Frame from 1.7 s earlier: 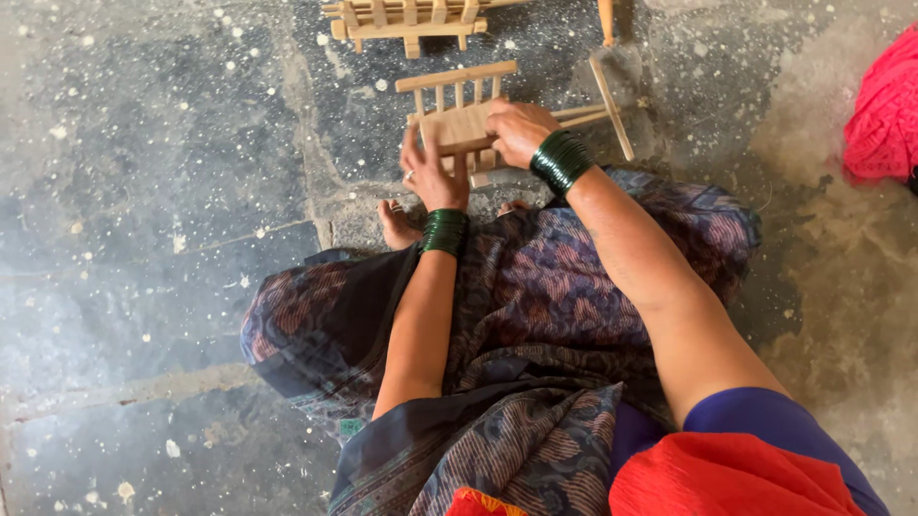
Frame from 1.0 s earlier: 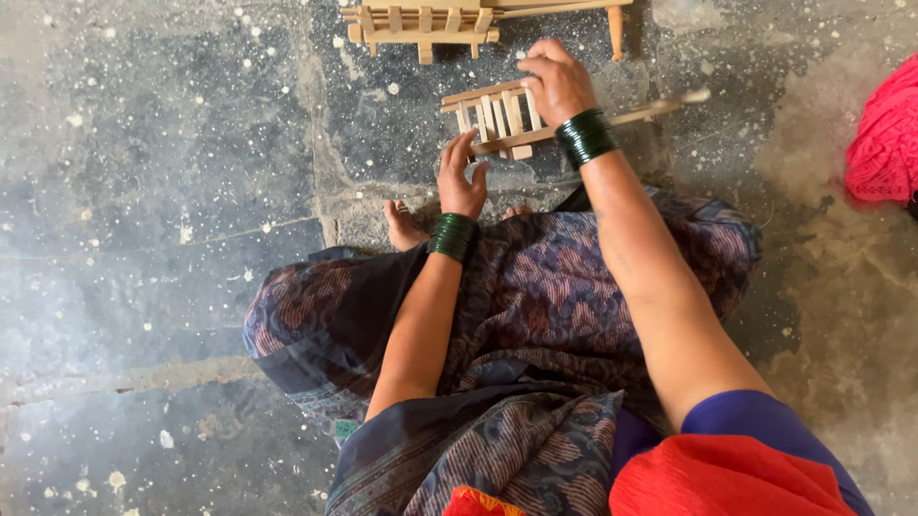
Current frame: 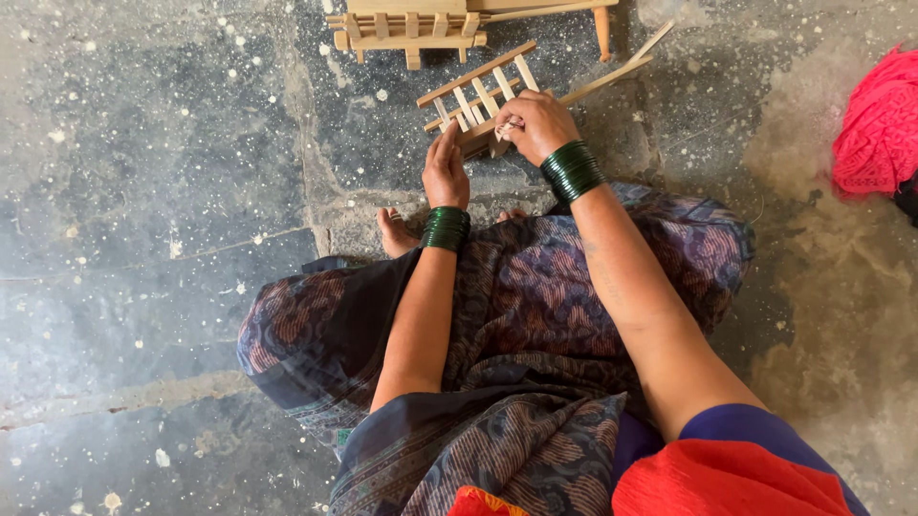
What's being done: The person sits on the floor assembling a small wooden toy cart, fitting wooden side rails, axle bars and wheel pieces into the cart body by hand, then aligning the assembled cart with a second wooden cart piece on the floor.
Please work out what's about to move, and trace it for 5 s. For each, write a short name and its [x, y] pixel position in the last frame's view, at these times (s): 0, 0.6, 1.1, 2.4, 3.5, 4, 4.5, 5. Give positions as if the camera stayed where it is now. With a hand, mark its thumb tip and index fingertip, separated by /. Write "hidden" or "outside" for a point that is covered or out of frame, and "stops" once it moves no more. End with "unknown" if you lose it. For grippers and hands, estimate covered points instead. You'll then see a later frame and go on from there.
small sandpaper scrap: [506, 130] [504, 127] [517, 113] [552, 74] [507, 100] [497, 77] [499, 62] [496, 103]
left hand: [453, 142]/[454, 117] [456, 144]/[455, 116] [457, 146]/[452, 116] [467, 171]/[440, 126] [461, 183]/[462, 122] [458, 186]/[479, 120] stops
right hand: [506, 131]/[505, 127] [507, 117]/[504, 117] [516, 107]/[517, 105] [549, 73]/[551, 72] [506, 99]/[503, 97] [492, 68]/[493, 73] [500, 53]/[494, 60] [491, 96]/[490, 103]

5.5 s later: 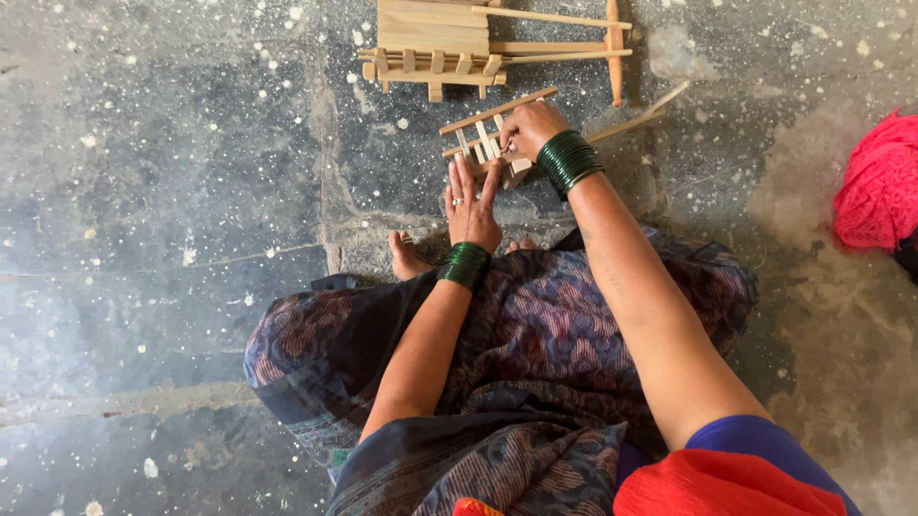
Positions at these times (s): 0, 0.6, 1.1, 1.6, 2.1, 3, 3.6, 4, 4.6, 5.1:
small wooden toy cart: [496, 140] [506, 145] [510, 143] [510, 138] [511, 136] [505, 135] [509, 137] [503, 139] [502, 142] [497, 166]
small sandpaper scrap: [508, 149] hidden hidden hidden hidden hidden [501, 190] [508, 189] [517, 188] [512, 178]
left hand: [473, 215]/[495, 156] [476, 215]/[495, 158] [479, 213]/[496, 167] [478, 211]/[495, 168] [486, 214]/[502, 191] [482, 213]/[502, 198] [473, 204]/[486, 182] [458, 198]/[456, 147] [479, 195]/[463, 166] [461, 180]/[453, 152]
right hand: [506, 136]/[503, 146] [483, 132]/[482, 142] [469, 154]/[465, 162] [477, 166]/[466, 167] [478, 159]/[468, 161] [501, 153]/[493, 156] [492, 184]/[485, 182] [476, 188]/[474, 178] [521, 187]/[523, 181] [515, 185]/[518, 158]

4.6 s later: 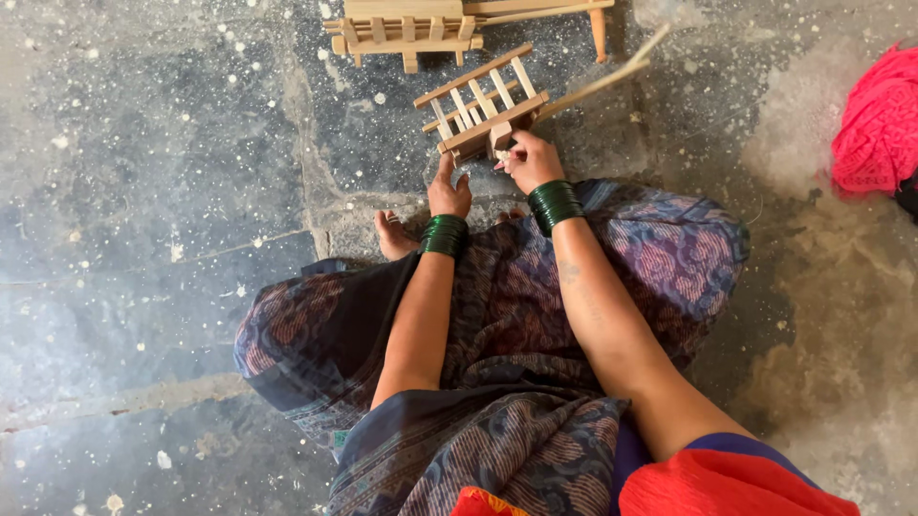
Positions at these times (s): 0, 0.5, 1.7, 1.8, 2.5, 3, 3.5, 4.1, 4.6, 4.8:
small wooden toy cart: [485, 109] [482, 135] [491, 132] [490, 131] [500, 137] stops
small sandpaper scrap: [503, 156] [498, 146] hidden hidden hidden hidden hidden hidden [561, 105] [584, 115]
left hand: [466, 166]/[446, 137] [446, 152]/[436, 124] [463, 138]/[444, 118] [463, 138]/[445, 117] [476, 152]/[460, 129] [469, 150]/[455, 125] stops
right hand: [508, 155]/[510, 149] [502, 153]/[503, 125] [499, 152]/[494, 155] [496, 150]/[492, 155] [502, 131]/[501, 141] [489, 165]/[479, 166] [484, 160]/[479, 165] [528, 124]/[525, 132] [561, 106]/[565, 106] [585, 114]/[591, 110]

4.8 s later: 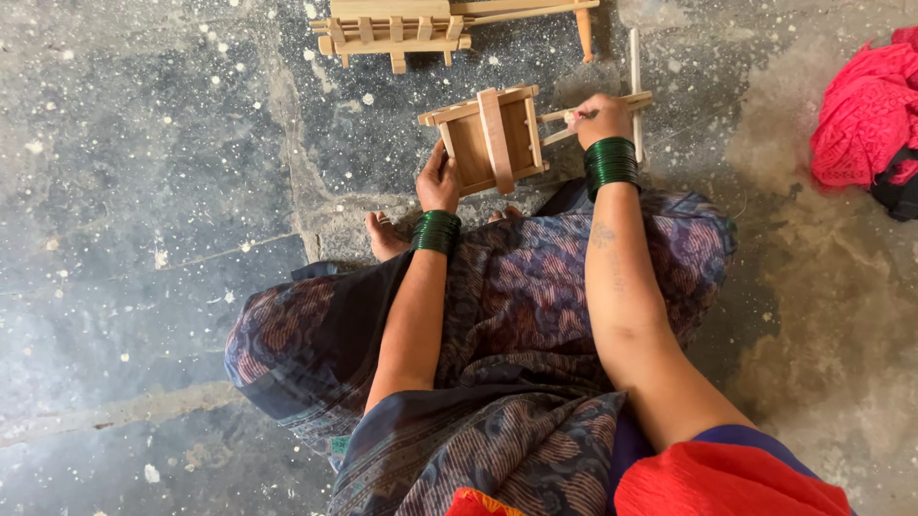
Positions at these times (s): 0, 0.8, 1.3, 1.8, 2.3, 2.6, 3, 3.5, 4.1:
small wooden toy cart: [489, 140] [485, 139] [453, 114] [448, 126] [463, 136] [457, 139] [459, 142] [455, 132] [454, 130]
small sandpaper scrap: [571, 116] [575, 118] [508, 54] [475, 95] [472, 121] [477, 133] [473, 141] [470, 125] [475, 119]
left hand: [453, 153]/[440, 127] [448, 155]/[438, 134] [435, 151]/[416, 130] [442, 163]/[372, 139] [446, 163]/[396, 123] [449, 159]/[400, 125] [459, 155]/[423, 125] [445, 140]/[424, 125] [441, 138]/[425, 123]
right hand: [572, 115]/[578, 111] [568, 114]/[572, 113] [520, 52]/[520, 47] [483, 92]/[479, 90] [479, 113]/[474, 114] [478, 130]/[478, 125] [485, 135]/[481, 128] [484, 121]/[483, 119] [486, 115]/[484, 116]

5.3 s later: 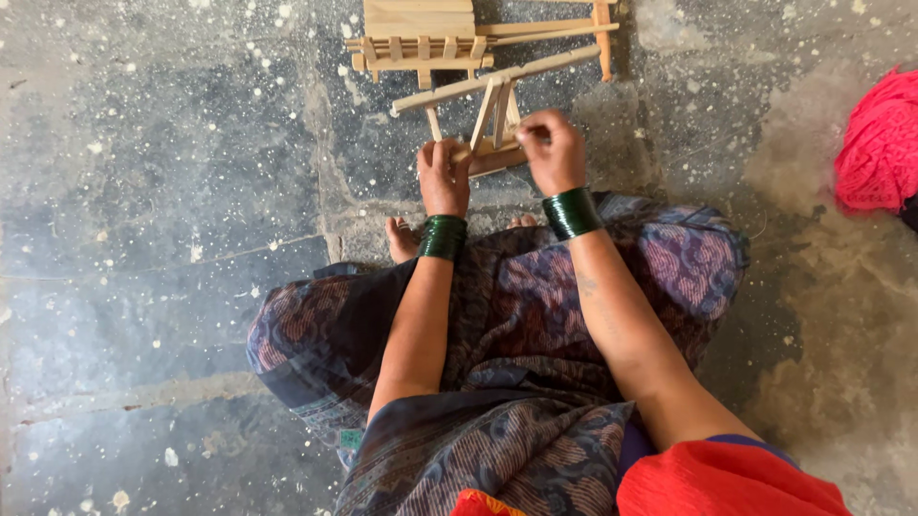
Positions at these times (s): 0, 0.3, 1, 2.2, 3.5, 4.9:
small wooden toy cart: [483, 146] [482, 145] [482, 145] [480, 135] [487, 141] [627, 107]
right hand: [521, 129]/[521, 129] [513, 120]/[506, 116] [512, 130]/[504, 127] [481, 151]/[476, 152] [600, 104]/[584, 103] [665, 73]/[672, 57]

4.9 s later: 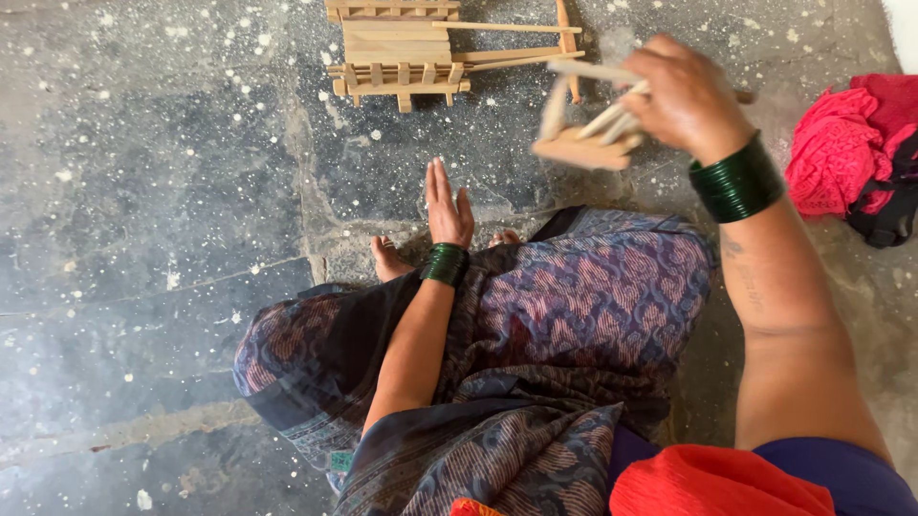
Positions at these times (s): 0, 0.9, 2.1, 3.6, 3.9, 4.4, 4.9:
small wooden toy cart: [591, 132] [664, 90] stops
large wooden toy cart: [397, 43] [397, 43] [396, 59] [425, 149] [430, 152] [429, 155] [430, 162]
small sandpaper scrap: hidden hidden hidden [469, 167] [495, 151] [509, 138] [485, 147]
left hand: [460, 183]/[432, 151] [459, 190]/[444, 162] [460, 187]/[433, 169] [450, 204]/[444, 179] [436, 210]/[441, 194] [467, 210]/[443, 197] [468, 207]/[455, 208]
right hand: [623, 101]/[629, 86] [666, 207]/[670, 201] [439, 110]/[447, 108] [469, 163]/[465, 160] [491, 151]/[487, 148] [504, 133]/[504, 131] [480, 137]/[471, 136]

